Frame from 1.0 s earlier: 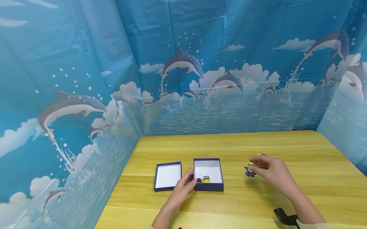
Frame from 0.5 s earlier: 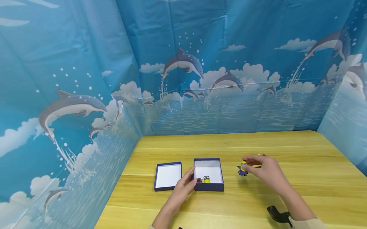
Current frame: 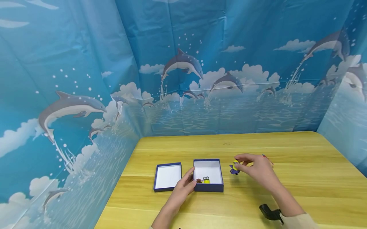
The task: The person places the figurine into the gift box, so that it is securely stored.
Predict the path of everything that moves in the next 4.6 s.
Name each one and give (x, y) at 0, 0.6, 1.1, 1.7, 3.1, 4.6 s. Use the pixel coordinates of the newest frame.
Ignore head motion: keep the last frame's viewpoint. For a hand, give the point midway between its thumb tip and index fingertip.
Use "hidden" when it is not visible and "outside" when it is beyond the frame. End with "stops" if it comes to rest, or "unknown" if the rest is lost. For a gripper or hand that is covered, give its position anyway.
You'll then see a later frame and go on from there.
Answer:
yellow minion figurine with purple wings: (235, 168) (225, 169) (218, 170) (216, 173) (215, 179) (216, 181)
right hand: (240, 161) (231, 164) (223, 166) (219, 169) (218, 175) (219, 178)

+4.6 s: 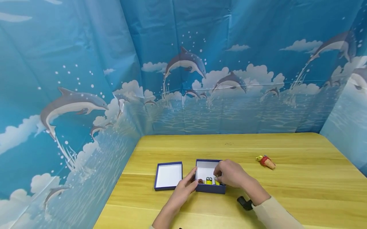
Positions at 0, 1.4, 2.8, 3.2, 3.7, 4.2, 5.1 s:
right hand: (220, 179) (225, 168) (259, 151) (266, 151) (269, 153) (267, 159) (265, 162)

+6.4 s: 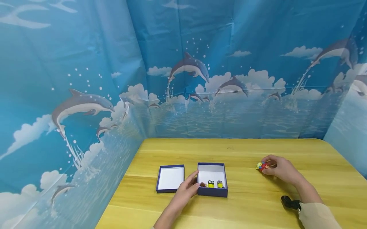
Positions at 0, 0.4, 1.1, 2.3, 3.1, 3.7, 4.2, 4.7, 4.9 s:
red and yellow ice cream cone figurine: (264, 166) (264, 162) (258, 156) (245, 156) (235, 156) (228, 158) (223, 160) (218, 162) (217, 163)
right hand: (266, 166) (265, 163) (260, 157) (248, 155) (238, 155) (231, 157) (227, 160) (222, 162) (221, 163)

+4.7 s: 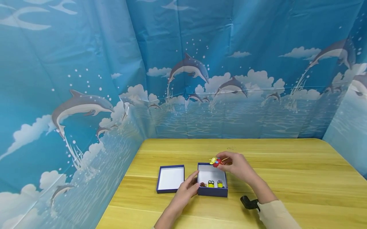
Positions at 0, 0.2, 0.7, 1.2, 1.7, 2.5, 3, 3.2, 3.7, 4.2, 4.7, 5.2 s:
red and yellow ice cream cone figurine: (218, 162) (217, 163) (214, 167) (214, 172) stops
right hand: (222, 162) (220, 163) (218, 166) (217, 172) (215, 173) (217, 173) (218, 174) (218, 174) (219, 175) (218, 175) (218, 174) (220, 170)

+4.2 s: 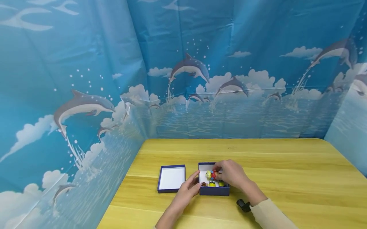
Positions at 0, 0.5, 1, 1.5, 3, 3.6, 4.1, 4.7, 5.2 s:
left hand: (205, 176) (205, 176) (205, 176) (202, 175) (166, 167) (161, 171) (162, 174) stops
right hand: (219, 175) (219, 174) (220, 169) (222, 168) (194, 170) (182, 178) stops

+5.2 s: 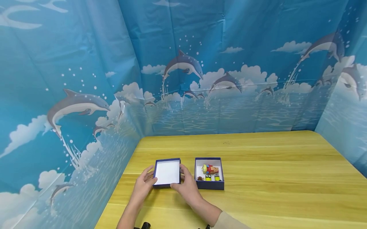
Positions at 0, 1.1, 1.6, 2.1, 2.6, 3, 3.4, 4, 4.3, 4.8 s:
blue gift box lid with white interior: (167, 172) (173, 164) (180, 159) (190, 155) (198, 153) (201, 151) (204, 150) (206, 147) stops
left hand: (160, 172) (166, 164) (173, 159) (184, 156) (193, 156) (196, 156) (198, 156) (199, 153) stops
right hand: (181, 174) (189, 163) (197, 158) (206, 154) (216, 152) (221, 151) (224, 150) (227, 148) stops

